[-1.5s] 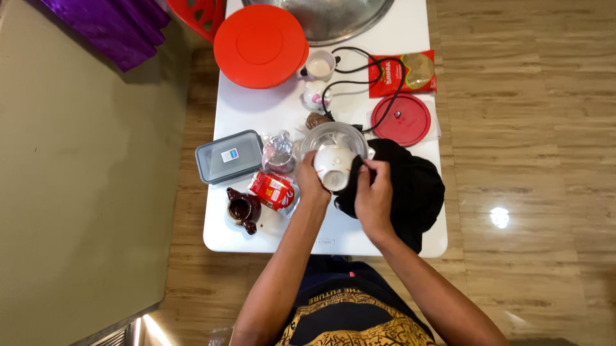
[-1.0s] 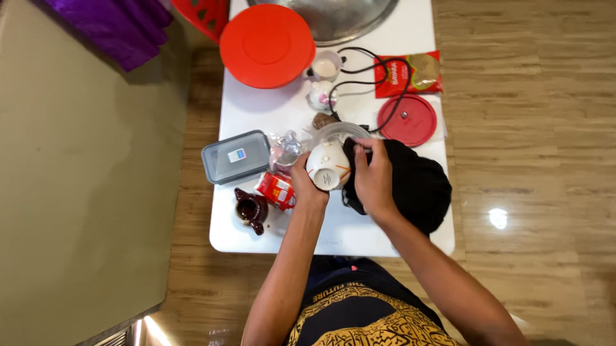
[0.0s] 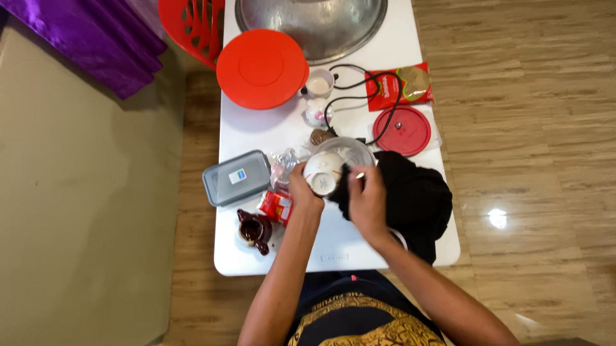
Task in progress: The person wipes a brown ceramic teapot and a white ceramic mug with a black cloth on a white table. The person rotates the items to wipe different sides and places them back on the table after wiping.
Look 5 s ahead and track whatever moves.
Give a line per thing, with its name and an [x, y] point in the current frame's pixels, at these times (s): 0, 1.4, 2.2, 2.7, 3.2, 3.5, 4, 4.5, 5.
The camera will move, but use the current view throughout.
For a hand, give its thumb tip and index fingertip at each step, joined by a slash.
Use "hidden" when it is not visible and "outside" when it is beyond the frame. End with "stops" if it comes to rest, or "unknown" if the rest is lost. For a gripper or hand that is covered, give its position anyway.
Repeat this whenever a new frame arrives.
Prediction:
white ceramic mug with colored stripes: [324, 173] [343, 179] [407, 188] [403, 189] [378, 173] [375, 176] [393, 186] [385, 162] [373, 180]
black cloth: [404, 200] [415, 197] [420, 215] [420, 214] [424, 201] [415, 203] [403, 207] [424, 208] [418, 206]
left hand: [306, 163]/[316, 159] [328, 163]/[334, 162] [399, 163]/[402, 171] [393, 163]/[397, 171] [365, 153]/[372, 161] [360, 153]/[368, 160] [405, 182]/[389, 175] [377, 150]/[379, 157] [370, 161]/[374, 167]
right hand: [353, 175]/[355, 171] [373, 166]/[374, 159] [441, 194]/[444, 187] [440, 191]/[441, 184] [408, 179]/[413, 173] [406, 175]/[405, 169] [424, 167]/[420, 164] [394, 180]/[400, 173] [381, 182]/[381, 171]

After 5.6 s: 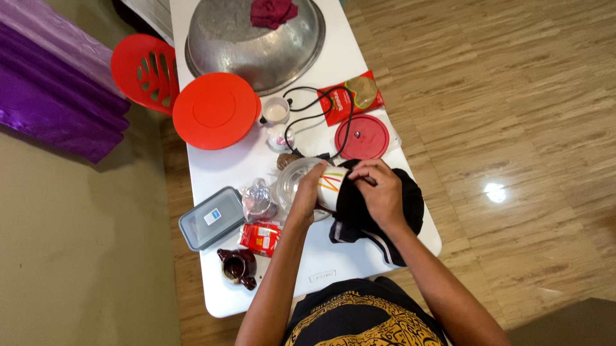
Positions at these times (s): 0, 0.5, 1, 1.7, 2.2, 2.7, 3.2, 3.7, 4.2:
white ceramic mug with colored stripes: [331, 186] [337, 183] [343, 193] [375, 209] [374, 203] [343, 199] [310, 203] [298, 204] [312, 189]
black cloth: [380, 210] [380, 204] [371, 206] [385, 194] [390, 193] [379, 194] [356, 211] [360, 207] [371, 209]
left hand: [323, 161]/[336, 169] [331, 156]/[335, 171] [335, 168]/[342, 182] [373, 182]/[376, 196] [371, 179]/[374, 194] [334, 175]/[348, 187] [296, 180]/[314, 190] [286, 184]/[303, 183] [298, 170]/[310, 174]
right hand: [355, 183]/[353, 177] [333, 198]/[333, 183] [358, 202]/[353, 188] [374, 225]/[369, 214] [377, 223]/[373, 213] [361, 212]/[365, 213] [370, 175]/[364, 173] [316, 205]/[312, 190] [317, 206]/[307, 190]

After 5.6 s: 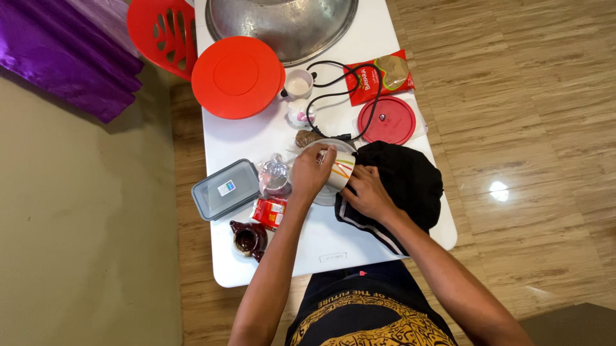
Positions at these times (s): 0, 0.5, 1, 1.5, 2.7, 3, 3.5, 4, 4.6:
white ceramic mug with colored stripes: [340, 168] [339, 162] [342, 160] [342, 155] [346, 155] [343, 162] [338, 163] [344, 166] [346, 167]
black cloth: [395, 190] [393, 187] [399, 191] [402, 198] [403, 198] [402, 194] [401, 197] [399, 201] [402, 203]
left hand: [334, 148]/[327, 149] [351, 156]/[346, 147] [330, 143]/[344, 145] [333, 140]/[343, 145] [334, 138]/[344, 142] [330, 139]/[341, 142] [329, 140]/[338, 143] [333, 144]/[345, 143] [332, 148]/[345, 148]
right hand: [340, 190]/[336, 176] [337, 187]/[335, 173] [340, 179]/[337, 169] [344, 186]/[337, 172] [344, 180]/[335, 170] [367, 155]/[361, 146] [349, 159]/[357, 146] [352, 163]/[365, 157] [354, 172]/[367, 161]

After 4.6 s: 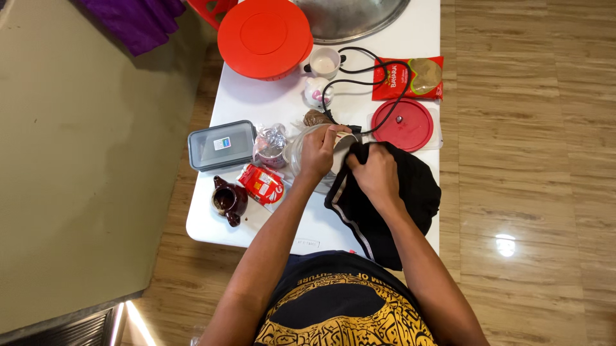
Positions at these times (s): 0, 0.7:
right hand: [348, 156]/[365, 150] [355, 178]/[349, 167]

